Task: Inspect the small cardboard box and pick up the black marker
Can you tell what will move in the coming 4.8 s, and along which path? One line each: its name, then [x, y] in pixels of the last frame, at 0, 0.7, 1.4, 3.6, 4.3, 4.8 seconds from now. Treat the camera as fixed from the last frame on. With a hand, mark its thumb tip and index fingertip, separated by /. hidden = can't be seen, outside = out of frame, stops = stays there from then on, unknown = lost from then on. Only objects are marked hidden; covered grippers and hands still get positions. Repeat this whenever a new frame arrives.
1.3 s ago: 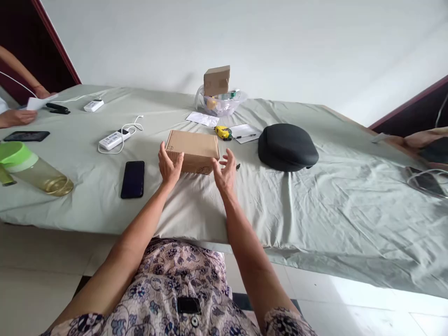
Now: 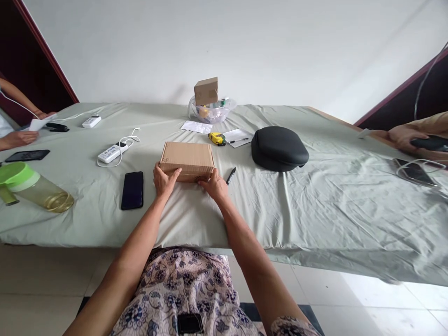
left hand: [179, 169]/[161, 162] [188, 172]/[161, 158] [166, 164]/[159, 158] [170, 177]/[162, 167] [170, 176]/[161, 167] [164, 176]/[155, 162]
right hand: [199, 182]/[207, 174] [194, 173]/[210, 167] [213, 167]/[213, 168] unknown

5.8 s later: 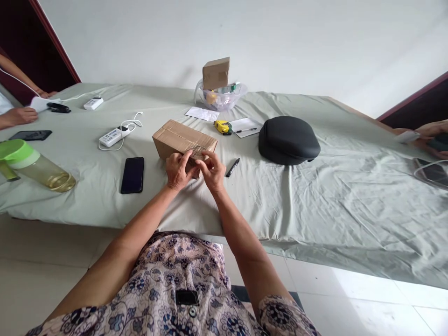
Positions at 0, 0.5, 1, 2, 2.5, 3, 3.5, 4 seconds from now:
small brown cardboard box: [185, 145] [188, 146] [183, 142] [187, 148] [183, 142] [193, 143] stops
left hand: [200, 167]/[190, 151] [197, 168]/[187, 156] [184, 160]/[178, 150] [172, 151]/[169, 151] unknown
right hand: [196, 160]/[199, 155] [211, 152]/[216, 146] [210, 156]/[211, 157] [203, 158]/[202, 156] [195, 165]/[200, 152] [206, 160]/[207, 149] [193, 166]/[216, 141] [193, 165]/[217, 141]

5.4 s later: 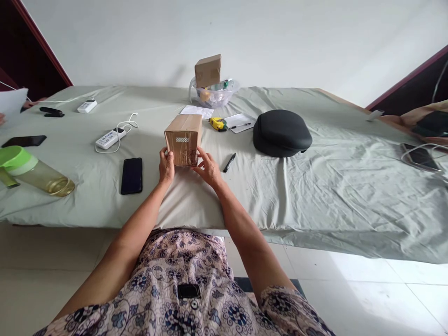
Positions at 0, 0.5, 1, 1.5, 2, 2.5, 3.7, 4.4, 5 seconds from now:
small brown cardboard box: [183, 140] [186, 138] [191, 139] [194, 138] [195, 141] [189, 149] [195, 141] [192, 143] [193, 149]
left hand: [171, 150]/[169, 148] [173, 150]/[166, 151] [193, 162]/[167, 144] [182, 155]/[172, 142] [167, 145]/[174, 143] [169, 148]/[171, 143] [192, 162]/[165, 140] [181, 155]/[163, 139] [179, 154]/[167, 150]
right hand: [191, 167]/[195, 146] [188, 165]/[190, 150] [189, 163]/[187, 155] [203, 155]/[208, 147] [223, 150]/[219, 143] [211, 151]/[211, 146] [193, 158]/[223, 139] [219, 150]/[220, 143] [208, 153]/[213, 150]

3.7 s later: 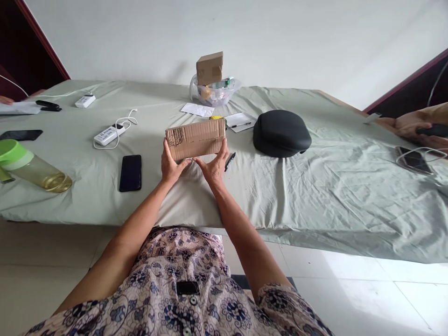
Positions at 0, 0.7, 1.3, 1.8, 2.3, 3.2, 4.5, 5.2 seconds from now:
left hand: [191, 161]/[165, 138] [181, 153]/[162, 136] [178, 152]/[166, 148] [183, 156]/[180, 144] [190, 162]/[181, 144] [169, 151]/[168, 138] [173, 150]/[164, 140] [181, 151]/[165, 135]
right hand: [193, 156]/[224, 138] [219, 149]/[220, 142] [208, 152]/[213, 148] [187, 161]/[187, 157] [216, 147]/[216, 148] [197, 158]/[218, 136] [191, 161]/[191, 156] [190, 160]/[191, 155]

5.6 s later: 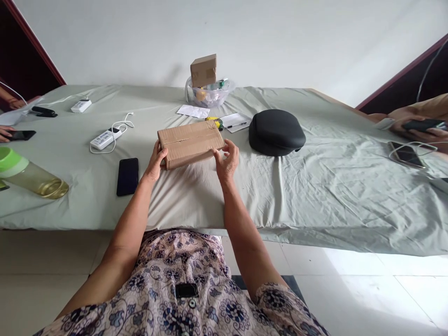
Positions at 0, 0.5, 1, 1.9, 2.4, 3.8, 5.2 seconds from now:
small brown cardboard box: [190, 144] [189, 146] [188, 148] [186, 135] [191, 138] [189, 142] [189, 148]
left hand: [165, 149]/[165, 138] [153, 145]/[172, 141] [159, 148]/[167, 141] [169, 151]/[163, 141] [185, 159]/[166, 148] [164, 153]/[161, 149] [172, 153]/[163, 151]
right hand: [213, 148]/[221, 141] [217, 146]/[216, 147] [216, 148]/[213, 145] [209, 149]/[212, 150] [193, 156]/[215, 148] [207, 152]/[211, 164] [216, 146]/[216, 144]

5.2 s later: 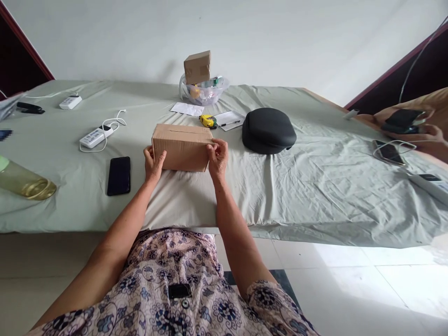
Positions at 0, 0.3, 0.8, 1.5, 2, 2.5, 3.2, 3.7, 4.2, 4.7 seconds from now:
small brown cardboard box: [182, 147] [179, 145] [177, 145] [177, 145] [178, 143] [177, 142] stops
black marker: [223, 155] [223, 155] [223, 155] [223, 155] [223, 155] [223, 155] [219, 161] [214, 162] [217, 153] [212, 155]
left hand: [165, 151]/[156, 149] [165, 151]/[155, 145] [164, 151]/[155, 145] [164, 151]/[155, 147] [182, 148]/[171, 130] [201, 146]/[194, 136] [189, 150]/[189, 135] [185, 148]/[185, 134] stops
right hand: [208, 144]/[209, 142] [204, 144]/[206, 141] [197, 148]/[204, 141] [196, 146]/[204, 142] [201, 148]/[204, 139] [201, 148]/[205, 139] [215, 157]/[217, 155] [219, 162]/[211, 159] [217, 154]/[215, 151] [203, 152]/[201, 147]

